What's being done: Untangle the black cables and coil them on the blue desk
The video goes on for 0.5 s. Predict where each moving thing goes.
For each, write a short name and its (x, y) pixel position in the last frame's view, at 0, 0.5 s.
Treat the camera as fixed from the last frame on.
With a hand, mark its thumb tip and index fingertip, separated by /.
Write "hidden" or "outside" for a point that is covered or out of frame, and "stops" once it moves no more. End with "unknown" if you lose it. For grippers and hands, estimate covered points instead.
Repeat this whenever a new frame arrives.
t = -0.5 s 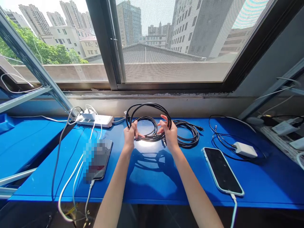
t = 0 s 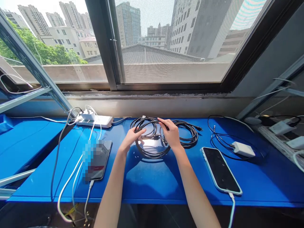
right hand: (159, 122)/(155, 118) (158, 124)/(153, 124)

